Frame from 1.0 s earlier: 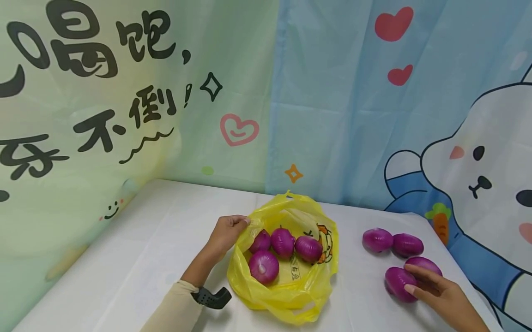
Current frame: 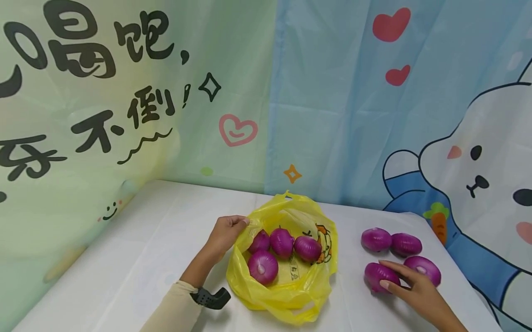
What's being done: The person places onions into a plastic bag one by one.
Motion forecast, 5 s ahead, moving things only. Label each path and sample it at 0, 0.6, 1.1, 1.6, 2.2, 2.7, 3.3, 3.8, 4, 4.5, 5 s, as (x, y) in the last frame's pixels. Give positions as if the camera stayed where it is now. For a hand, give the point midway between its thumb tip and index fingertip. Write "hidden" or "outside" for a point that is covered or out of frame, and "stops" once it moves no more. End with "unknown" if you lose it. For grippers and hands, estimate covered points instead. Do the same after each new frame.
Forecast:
purple onion: (382, 278) (368, 270) (349, 258) (332, 240) (303, 229) (295, 225) (287, 218) (276, 226) (274, 227) (279, 221) (279, 221)
right hand: (382, 267) (369, 260) (354, 249) (340, 230) (311, 219) (302, 215) (291, 210) (281, 219) (284, 218) (294, 217) (311, 222)

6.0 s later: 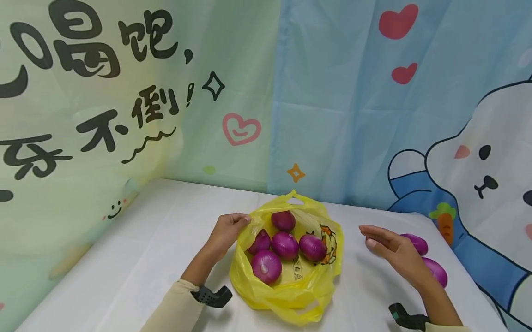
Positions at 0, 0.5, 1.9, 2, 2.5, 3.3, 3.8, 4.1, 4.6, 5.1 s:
large purple onion: (432, 274) (432, 274) (412, 275) (411, 275) (386, 269) (359, 235) (325, 224) (316, 219) (291, 228) (285, 235)
right hand: (367, 231) (411, 234) unknown

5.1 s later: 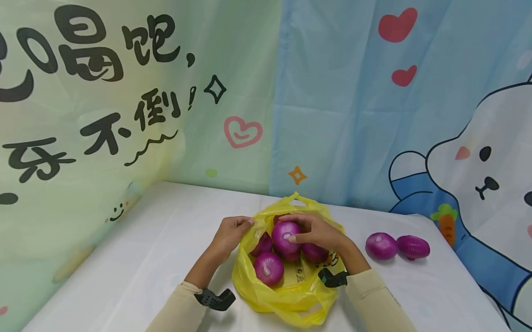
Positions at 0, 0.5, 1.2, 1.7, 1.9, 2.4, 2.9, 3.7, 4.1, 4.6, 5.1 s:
large purple onion: (287, 237) (285, 244) (295, 276) stops
purple onion: (381, 245) (381, 245) (381, 245) (381, 245) (381, 245) (381, 245) (381, 245) (377, 242) (375, 241) (369, 240) (365, 224)
right hand: (289, 227) (290, 229) (305, 223) (325, 218) (338, 214) (360, 217) (377, 221) (375, 236) (370, 236) (366, 235) (369, 218)

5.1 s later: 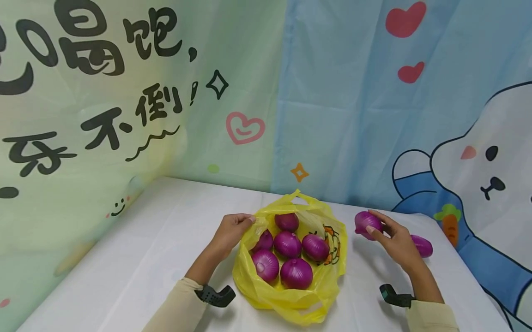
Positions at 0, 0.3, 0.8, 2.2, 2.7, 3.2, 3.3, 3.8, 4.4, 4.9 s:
purple onion: (368, 224) (366, 210) (347, 202) (285, 221) (275, 224) stops
right hand: (371, 217) (374, 203) (354, 198) (286, 218) (294, 217) (307, 224) (311, 227) (333, 234) (377, 236) (429, 237)

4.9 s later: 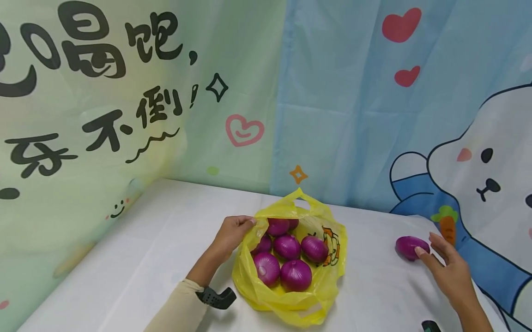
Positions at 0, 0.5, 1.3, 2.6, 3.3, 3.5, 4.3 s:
flat purple onion: (412, 247) (411, 247) (386, 239) (316, 215) (285, 232) (291, 224) (300, 231)
right hand: (426, 238) (419, 239) (390, 233) (329, 211) (295, 224) (298, 219) (306, 213)

